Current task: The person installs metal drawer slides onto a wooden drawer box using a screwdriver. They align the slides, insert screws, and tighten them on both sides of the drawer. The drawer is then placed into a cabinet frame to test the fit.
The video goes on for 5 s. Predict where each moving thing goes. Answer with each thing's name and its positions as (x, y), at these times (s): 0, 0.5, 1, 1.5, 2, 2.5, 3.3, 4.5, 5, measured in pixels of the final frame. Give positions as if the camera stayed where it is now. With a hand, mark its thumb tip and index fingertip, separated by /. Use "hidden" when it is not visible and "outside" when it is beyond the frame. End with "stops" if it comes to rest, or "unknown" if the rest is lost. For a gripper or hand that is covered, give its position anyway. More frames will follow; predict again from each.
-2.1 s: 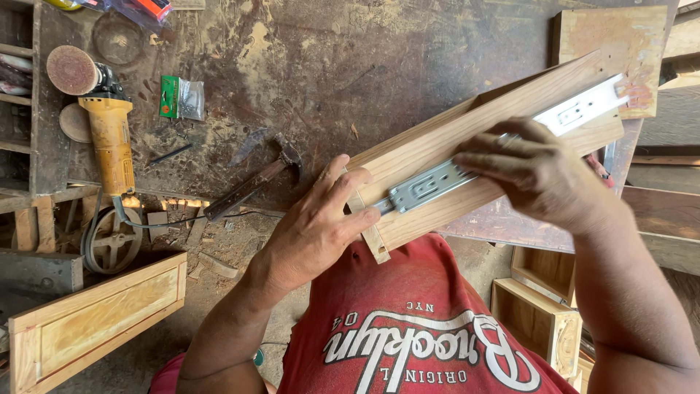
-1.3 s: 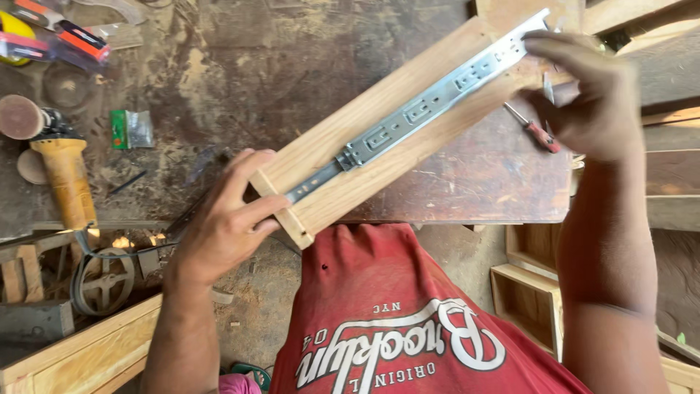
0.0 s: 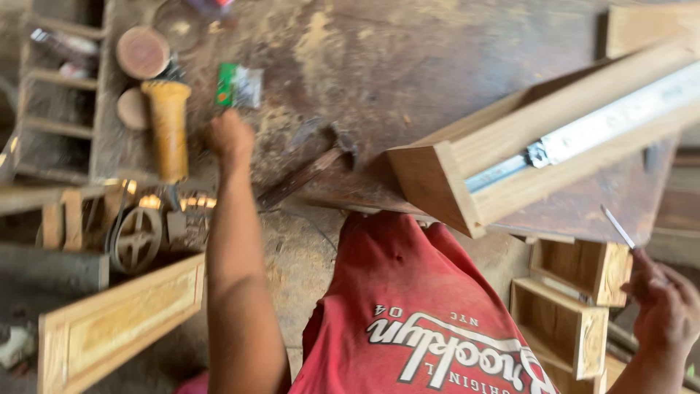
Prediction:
wooden drawer box: (552, 142) (552, 142) (552, 142) (552, 142) (575, 123) (591, 115) (592, 118) (581, 120) (556, 128)
red-handled screwdriver: (637, 252) (571, 252) (606, 269) (672, 272) (614, 224) (602, 221) (598, 218) (591, 217) (605, 240)
small dark screw: hidden hidden (504, 245) (503, 212) (489, 171) hidden hidden hidden hidden
left hand: (240, 121)/(240, 122) (426, 227)/(433, 222) (489, 249)/(494, 238) (498, 213)/(499, 210) (482, 177)/(488, 169) (475, 179)/(480, 170) (479, 179)/(486, 169) (464, 181)/(477, 156) (455, 173)/(450, 150)
right hand: (660, 284)/(655, 272) (632, 273)/(631, 255) (651, 282)/(659, 265) outside (619, 228)/(636, 213) (608, 229)/(617, 208) (607, 227)/(614, 210) (596, 224)/(600, 199) (590, 232)/(590, 197)

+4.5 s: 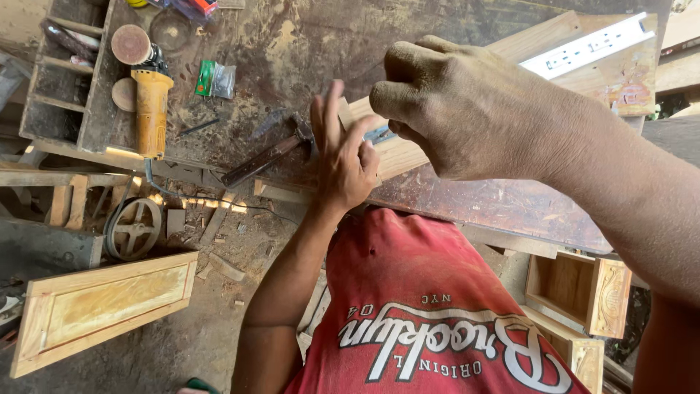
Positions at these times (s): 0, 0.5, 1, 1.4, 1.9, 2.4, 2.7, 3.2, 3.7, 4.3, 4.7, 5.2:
wooden drawer box: (476, 96) (465, 108) (467, 99) (456, 108) (468, 99) (470, 97) (463, 107) (441, 129) (438, 126) (438, 128) (440, 127) (474, 89)
red-handled screwdriver: (389, 130) (383, 139) (383, 125) (376, 132) (387, 128) (367, 134) (365, 132) hidden hidden hidden hidden (388, 115)
left hand: (364, 145)/(369, 119) (365, 142)/(354, 118) (366, 144)/(375, 127) (368, 139)/(374, 128) (375, 136)/(381, 125) (367, 138)/(374, 123) (359, 140)/(366, 125) (361, 137)/(363, 126) (364, 135)/(366, 126) (364, 138)/(370, 119) (365, 142)/(371, 127) (376, 128)/(380, 118)
right hand: (401, 140)/(392, 113) (379, 137)/(356, 96) (387, 117)/(388, 61) (382, 122)/(381, 79) (392, 116)/(393, 83) (365, 135)/(364, 99) (353, 135)/(353, 103) (364, 121)/(359, 82) (360, 115)/(356, 97) (368, 128)/(358, 110) (363, 121)/(353, 112) (388, 118)/(411, 93)

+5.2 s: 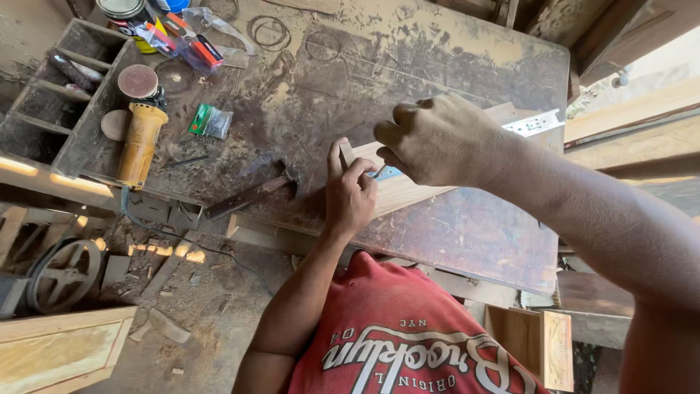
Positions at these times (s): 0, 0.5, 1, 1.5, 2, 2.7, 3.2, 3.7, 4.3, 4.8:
wooden drawer box: (432, 162) (427, 166) (428, 158) (438, 168) (425, 193) (418, 200) (456, 184) (448, 177) stops
red-handled screwdriver: (385, 165) (395, 167) (389, 170) (405, 170) (410, 188) (413, 194) (529, 209) (475, 290) (463, 317) (554, 218)
left hand: (364, 180)/(369, 173) (367, 180)/(370, 171) (366, 182)/(366, 172) (362, 180)/(363, 165) (360, 175)/(362, 165) (356, 180)/(356, 169) (363, 182)/(361, 164) (252, 179)/(252, 173) (206, 165)/(203, 168) (262, 163)/(265, 165)
right hand: (386, 167)/(403, 150) (392, 155)/(399, 139) (409, 156)/(415, 152) (420, 169)/(427, 163) (424, 187)/(424, 182) (403, 190)/(425, 198) (546, 230)/(546, 216) (477, 295)/(473, 291) (461, 325)/(463, 320) (540, 217)/(536, 210)

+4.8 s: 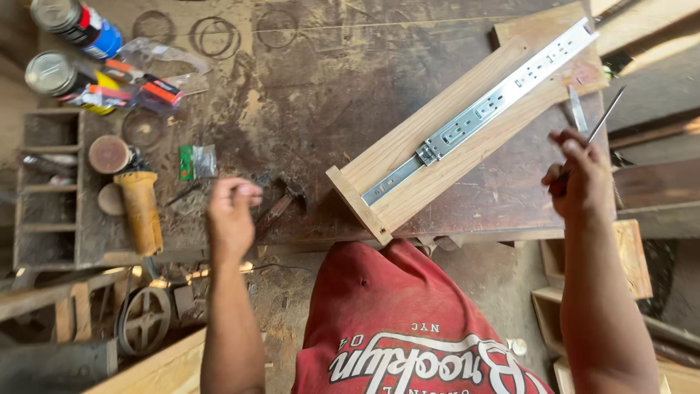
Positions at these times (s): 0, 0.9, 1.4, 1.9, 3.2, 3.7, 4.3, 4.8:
wooden drawer box: (451, 140) (453, 174) (465, 184) (460, 172) (457, 175) (452, 178) (415, 186) (427, 179)
metal drawer slide: (509, 91) (509, 91) (523, 186) (514, 172) (511, 176) (441, 184) (417, 183) (425, 178)
red-handled screwdriver: (586, 144) (594, 200) (583, 175) (528, 174) (531, 180) (459, 192) (425, 194) (444, 183)
left hand: (246, 185)/(250, 184) (318, 175)/(319, 176) (321, 162)/(317, 161) (313, 171)/(312, 168) (310, 182)/(313, 180) (322, 185)/(319, 181) (313, 180)/(306, 171) (310, 178)/(302, 171)
right hand: (568, 148)/(563, 137) (582, 219)/(549, 187) (580, 199)/(590, 172) (531, 181)/(524, 158) (537, 186)/(530, 166) (469, 193)/(455, 171) (455, 196)/(431, 163) (449, 194)/(438, 159)

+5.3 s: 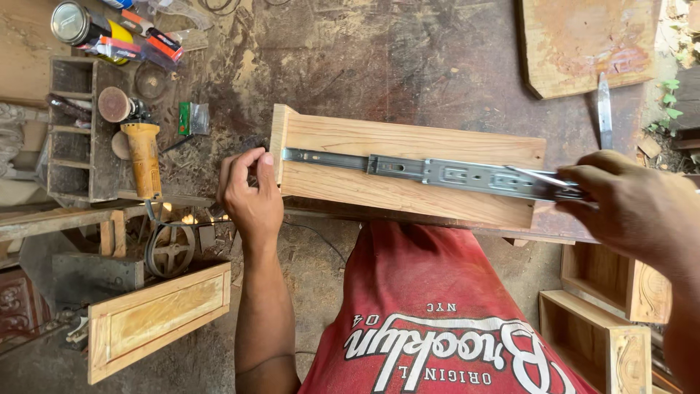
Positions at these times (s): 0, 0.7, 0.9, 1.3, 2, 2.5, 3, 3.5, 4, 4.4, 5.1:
wooden drawer box: (410, 171) (399, 170) (400, 170) (402, 170) (391, 174) (379, 173) (386, 180) (386, 180) (386, 180) (386, 180) (362, 179)
metal drawer slide: (525, 183) (586, 184) (589, 186) (614, 194) (631, 187) (580, 203) (569, 211) (555, 234) stops
red-handled screwdriver: (569, 188) (636, 177) (631, 181) (558, 196) (645, 185) (585, 199) (550, 190) (513, 255) (508, 275) (546, 281) (487, 229)
small dark screw: hidden hidden hidden hidden hidden hidden hidden (432, 204) (431, 223) (453, 233) (431, 160)
left hand: (269, 156)/(265, 152) (402, 179)/(400, 172) (402, 179)/(400, 167) (403, 176)/(402, 171) (396, 179)/(392, 174) (384, 179)/(380, 170) (403, 164)/(406, 152) (422, 197)/(425, 190) (424, 223)/(428, 217) (444, 231)/(443, 226) (427, 164)/(430, 157)
right hand: (557, 205)/(560, 176) (627, 206)/(631, 178) (615, 207)/(623, 171) (553, 203)/(559, 166) (635, 201)/(634, 177) (570, 217)/(583, 205) (547, 203)/(554, 182) (528, 287)/(533, 262) (525, 303)/(529, 285) (574, 302)/(566, 287) (492, 249)/(490, 238)

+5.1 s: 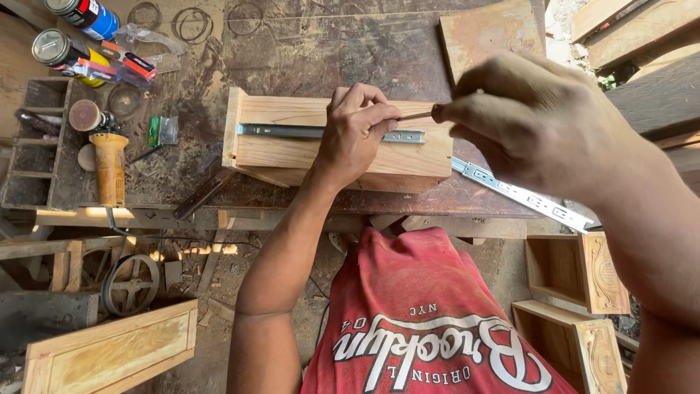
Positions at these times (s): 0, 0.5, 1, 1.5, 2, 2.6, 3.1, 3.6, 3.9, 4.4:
red-handled screwdriver: (440, 113) (400, 116) (398, 117) (398, 121) (389, 126) (386, 124) (388, 126) (386, 120) stops
left hand: (394, 124)/(396, 116) (392, 132)/(397, 125) (391, 133)/(394, 128) (392, 132)/(395, 127) (390, 134)/(394, 129) (389, 133)/(394, 126) (391, 134)/(394, 129) (401, 130)/(402, 126) stops
right hand: (447, 135)/(443, 119) (403, 115)/(401, 101) (412, 115)/(398, 102) (398, 122)/(401, 104) (381, 126)/(381, 90) (382, 122)/(381, 76) (375, 109)/(367, 65) (367, 112)/(362, 71) (371, 114)/(371, 78) (378, 107)/(364, 67)

